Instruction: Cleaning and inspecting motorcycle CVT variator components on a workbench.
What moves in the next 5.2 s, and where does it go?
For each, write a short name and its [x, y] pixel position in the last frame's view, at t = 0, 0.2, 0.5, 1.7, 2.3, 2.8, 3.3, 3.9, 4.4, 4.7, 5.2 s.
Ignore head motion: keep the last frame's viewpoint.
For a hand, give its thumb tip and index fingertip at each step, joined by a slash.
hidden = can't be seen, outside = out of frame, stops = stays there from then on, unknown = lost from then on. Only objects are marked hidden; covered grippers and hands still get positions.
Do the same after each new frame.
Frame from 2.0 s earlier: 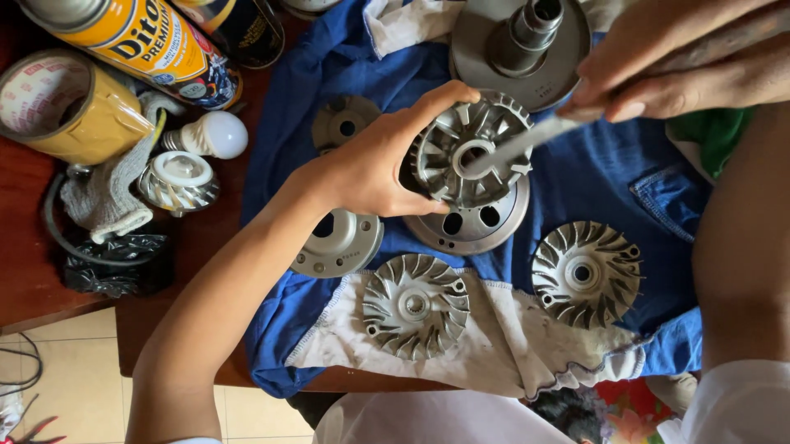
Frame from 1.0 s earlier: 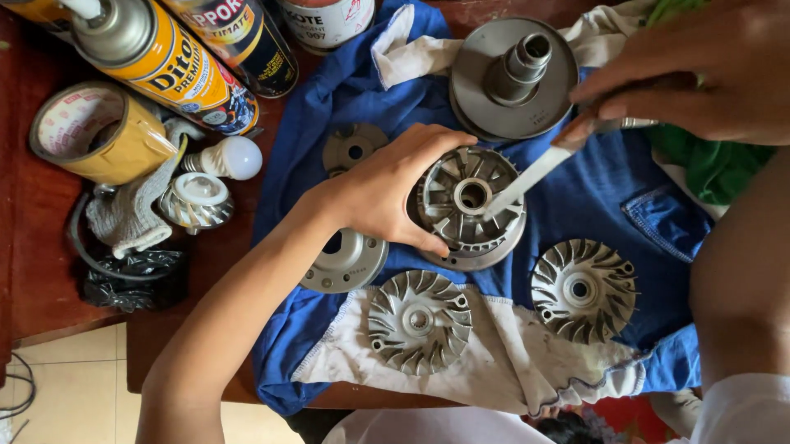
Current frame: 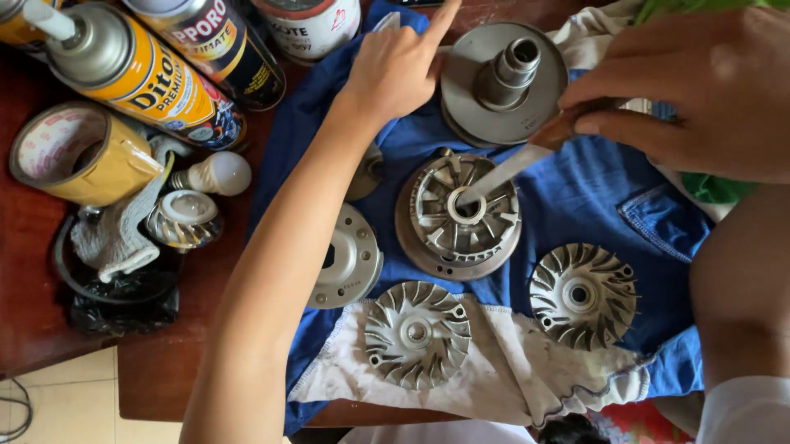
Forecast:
knife with brown handle: [543, 143] [543, 145] [549, 151] [548, 152] [546, 163] [545, 164] [548, 171] [556, 170] [549, 176] stops
left hand: [424, 55]/outside [417, 52]/[455, 4] [443, 43]/[447, 1] [420, 1]/outside unknown
right hand: [594, 122]/[575, 106] [595, 129]/[566, 141] [604, 123]/[582, 117] [604, 127]/[576, 127] [604, 136]/[583, 122] [598, 142]/[580, 128] [601, 162]/[577, 158] [609, 154]/[587, 144] [602, 164]/[584, 149] stops

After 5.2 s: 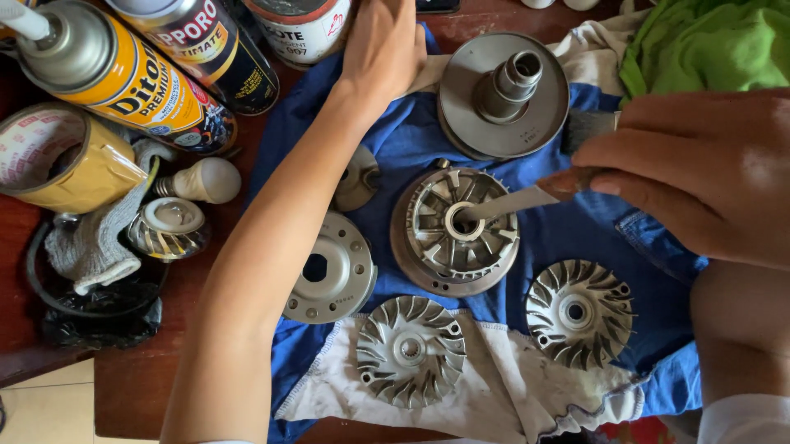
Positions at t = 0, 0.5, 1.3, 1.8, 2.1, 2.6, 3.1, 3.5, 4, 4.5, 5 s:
knife with brown handle: [553, 189] [559, 193] [561, 188] [557, 208] [556, 184] [568, 193] [569, 187] [573, 191] [573, 196] [574, 181] [557, 188]
left hand: [413, 26]/outside [414, 26]/outside [415, 1]/[415, 8] unknown
right hand: [610, 176]/[591, 162] [615, 172]/[594, 172] [622, 169]/[596, 163] [613, 186]/[587, 181] [620, 168]/[594, 167] [632, 175]/[604, 164] [628, 168]/[607, 158] [633, 170]/[609, 163] [637, 178]/[609, 163] [637, 159]/[610, 153] [625, 183]/[591, 163]

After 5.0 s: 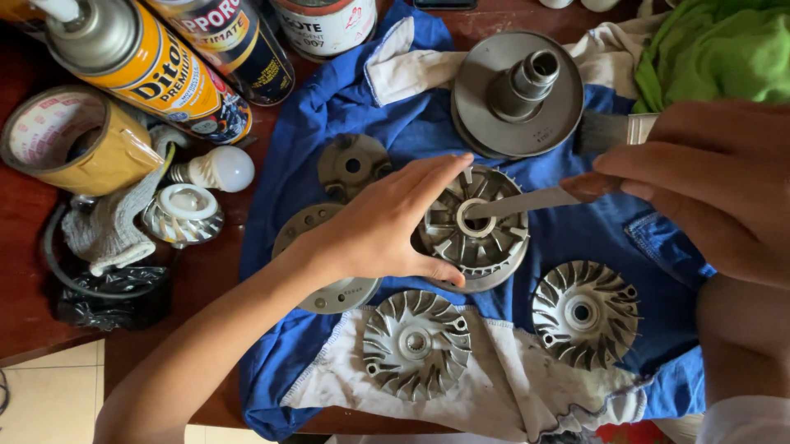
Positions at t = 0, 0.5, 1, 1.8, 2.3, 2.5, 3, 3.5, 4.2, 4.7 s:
knife with brown handle: [575, 190] [575, 187] [559, 160] [541, 158] [554, 151] [555, 159] [552, 155] [526, 159] [599, 202] [609, 257]
left hand: [460, 282]/[467, 155] [462, 284]/[466, 156] [460, 284]/[472, 156] [451, 282]/[474, 165] [456, 279]/[462, 167] [441, 270]/[469, 163] [456, 278]/[460, 158] [442, 269]/[464, 164] [462, 295]/[474, 159] [453, 263]/[448, 168]
right hand: [645, 187]/[610, 167] [638, 177]/[605, 159] [604, 140]/[570, 142] [579, 137]/[547, 146] [586, 133]/[561, 135] [584, 142]/[559, 149] [587, 134]/[555, 142] [548, 144]/[532, 157] [640, 195]/[614, 177] [660, 296]/[623, 262]

